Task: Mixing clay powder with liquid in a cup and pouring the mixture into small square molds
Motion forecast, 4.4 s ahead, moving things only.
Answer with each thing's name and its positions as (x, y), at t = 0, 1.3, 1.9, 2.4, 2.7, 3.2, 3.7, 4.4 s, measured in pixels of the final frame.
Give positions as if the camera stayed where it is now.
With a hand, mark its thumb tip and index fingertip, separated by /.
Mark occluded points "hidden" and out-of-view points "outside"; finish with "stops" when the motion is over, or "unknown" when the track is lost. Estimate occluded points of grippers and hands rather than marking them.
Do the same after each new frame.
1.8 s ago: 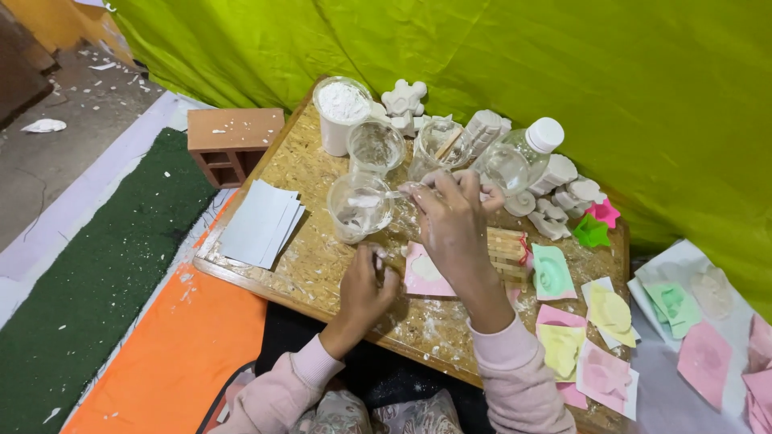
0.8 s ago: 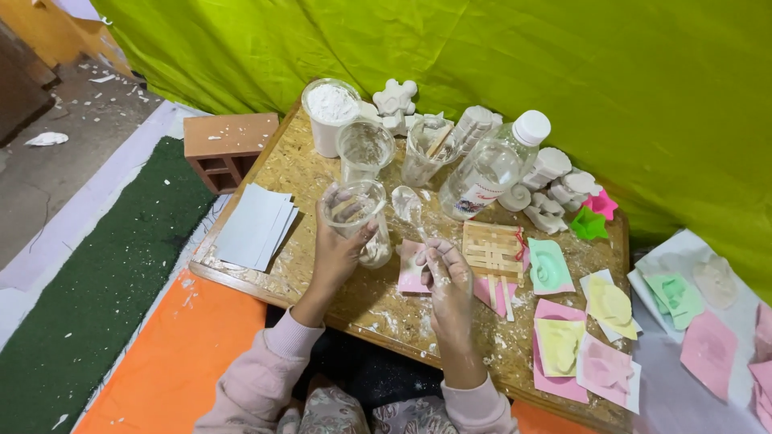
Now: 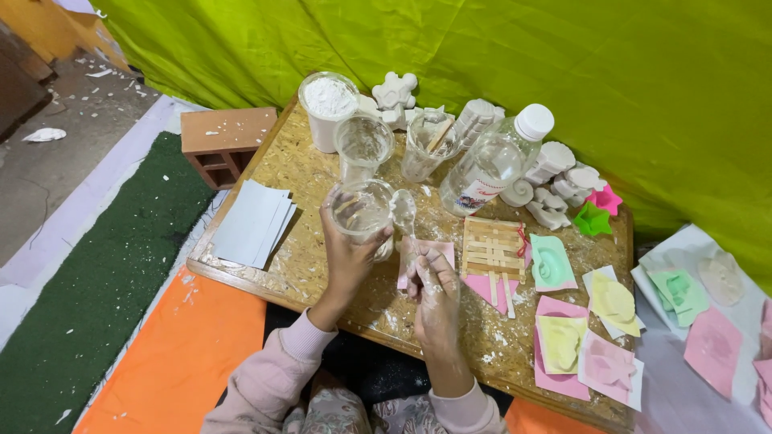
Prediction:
clear plastic mixing cup: (364, 215) (355, 197) stops
clear plastic spoon: (408, 229) (358, 196) stops
woven popsicle-stick fan with red string: (493, 247) (493, 247) (493, 247) (524, 249) (587, 258) (564, 256) (531, 287) (561, 323)
pink square mold filled with white clay: (422, 262) (422, 262) (422, 262) (434, 261) (437, 253) (440, 245) (442, 246) (457, 248)
left hand: (394, 228)/(336, 189) (383, 221)/(334, 166) (387, 272)/(376, 259) (409, 265)/(407, 253) (410, 245)/(422, 223) (422, 226)/(422, 214) (419, 247)/(408, 217) (432, 237)/(431, 224)
right hand: (422, 261)/(414, 252) (507, 204)/(499, 200) (490, 293)/(515, 296) (519, 291)/(533, 275) (601, 308)/(615, 299) (590, 292)/(596, 289) (569, 283)/(575, 276) (588, 339)/(596, 337)

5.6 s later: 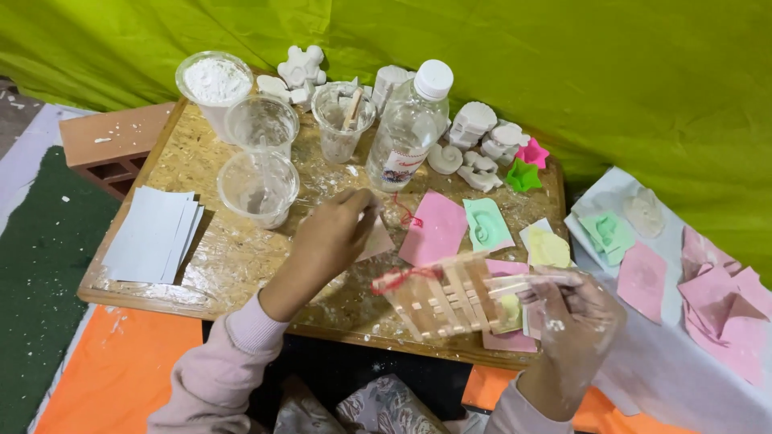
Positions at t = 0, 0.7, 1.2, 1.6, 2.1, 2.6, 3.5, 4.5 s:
woven popsicle-stick fan with red string: (442, 297) (410, 261) (401, 271) (452, 233) (463, 234) (451, 230) (421, 254) (475, 222)
pink square mold filled with white clay: (375, 237) (356, 226) (359, 220) (364, 223) (364, 223) (361, 225) (361, 235) (360, 235)
left hand: (373, 212)/(370, 215) (334, 226)/(331, 239) (340, 206)/(340, 217) (346, 206)/(344, 205) (345, 200)/(345, 192) (342, 218)/(340, 209) (332, 220)/(335, 235) (339, 210)/(338, 214)
right hand: (538, 271)/(537, 273) (482, 280)/(481, 278) (472, 291)/(477, 294) (499, 272)/(505, 277) (514, 277)/(518, 289) (507, 263)/(512, 272) (476, 292)/(478, 293) (523, 270)/(523, 267)

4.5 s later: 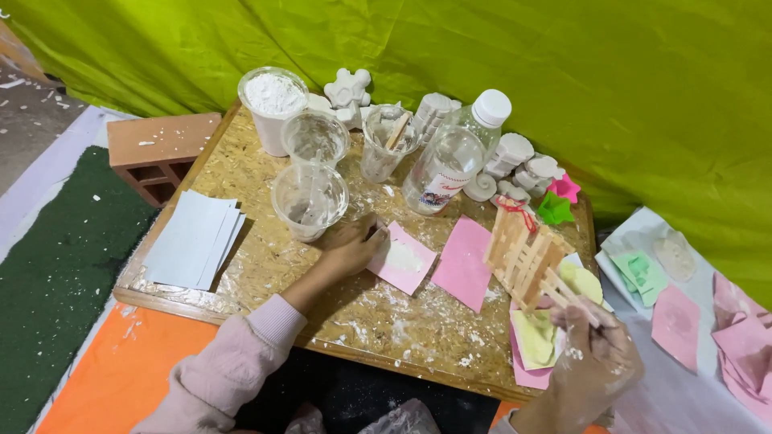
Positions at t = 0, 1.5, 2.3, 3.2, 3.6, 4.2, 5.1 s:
woven popsicle-stick fan with red string: (526, 253) (467, 279) (500, 273) (515, 266) (468, 292) (536, 267) (523, 257)
right hand: (579, 306)/(579, 302) (530, 332)/(533, 333) (564, 319)/(575, 330) (559, 314)/(572, 327) (533, 347)/(543, 356) (571, 336)/(573, 347) (574, 321)/(577, 346)

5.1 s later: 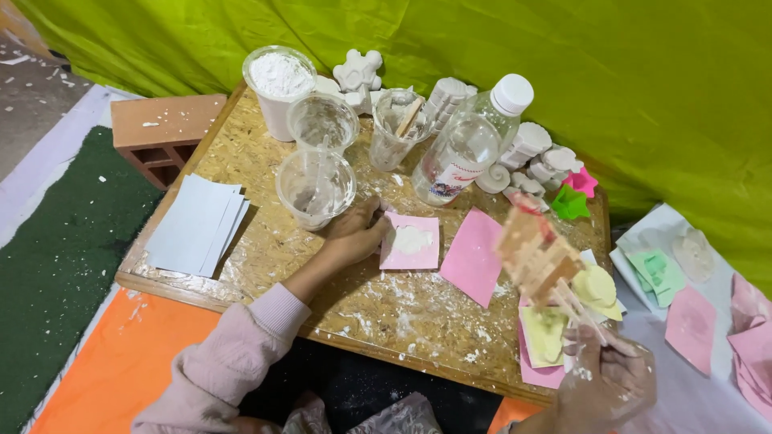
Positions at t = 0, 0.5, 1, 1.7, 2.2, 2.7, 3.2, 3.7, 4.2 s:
woven popsicle-stick fan with red string: (537, 252) (447, 376) (534, 269) (439, 351) (529, 252) (447, 342) (542, 253) (454, 336) (491, 281)
left hand: (385, 219)/(383, 222) (385, 218)/(383, 219) (386, 218)/(384, 218) (388, 217)/(376, 196) (384, 218)/(383, 219) (387, 217)/(379, 201) (387, 217)/(378, 200) (387, 217)/(378, 198) (385, 218)/(379, 205)
right hand: (589, 321)/(590, 347) (545, 360)/(544, 355) (596, 330)/(604, 324) (551, 337)/(551, 341) (572, 320)/(580, 321) (589, 375)/(593, 356) (585, 333)/(578, 346) (555, 350)/(560, 353) (566, 337)/(570, 354)

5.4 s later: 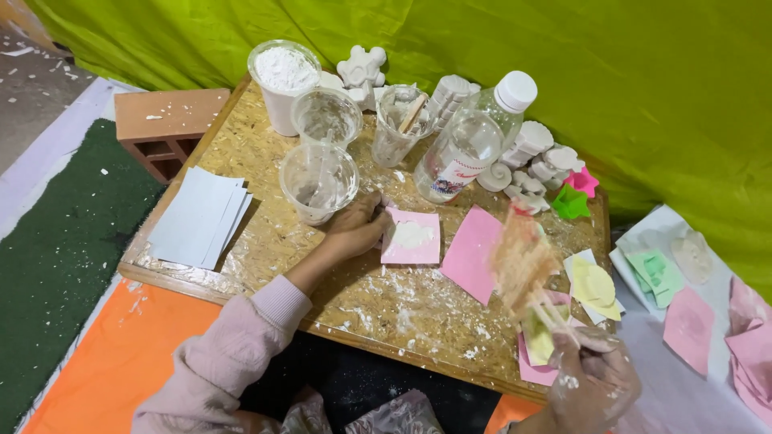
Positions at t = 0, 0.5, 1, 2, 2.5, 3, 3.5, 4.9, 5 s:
woven popsicle-stick fan with red string: (525, 262) (472, 295) (450, 314) (460, 346) (499, 276) (506, 275) (438, 376) (497, 285) (532, 256)
left hand: (391, 211)/(381, 192) (390, 211)/(388, 211) (388, 213)/(388, 213) (390, 212)/(388, 209) (389, 213)/(388, 215) (388, 213)/(388, 213) (389, 213)/(387, 203) stops
right hand: (562, 333)/(574, 341) (559, 335)/(563, 346) (554, 340)/(560, 347) (568, 342)/(576, 334) (568, 351)/(570, 343) (595, 339)/(579, 340) (556, 355)/(553, 352) (561, 333)/(558, 339) (570, 332)/(564, 341)

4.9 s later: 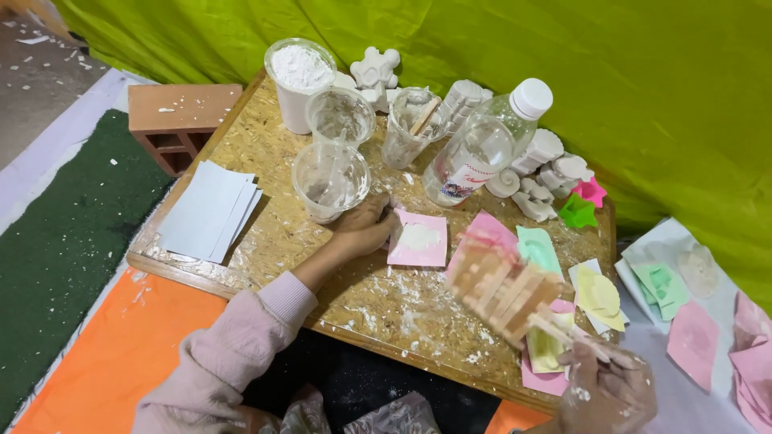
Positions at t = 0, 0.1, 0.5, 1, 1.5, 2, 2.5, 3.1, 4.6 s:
woven popsicle-stick fan with red string: (504, 289) (540, 261) (450, 320) (532, 266) (438, 393) (555, 260) (470, 325) (484, 304) (447, 370)
right hand: (567, 340)/(564, 345) (576, 339)/(570, 348) (561, 345)/(562, 360) (585, 337)/(582, 350) (554, 374)/(561, 365) (579, 339)/(582, 352) (568, 353)/(568, 352) (573, 350)/(573, 352) (559, 364)/(574, 368)

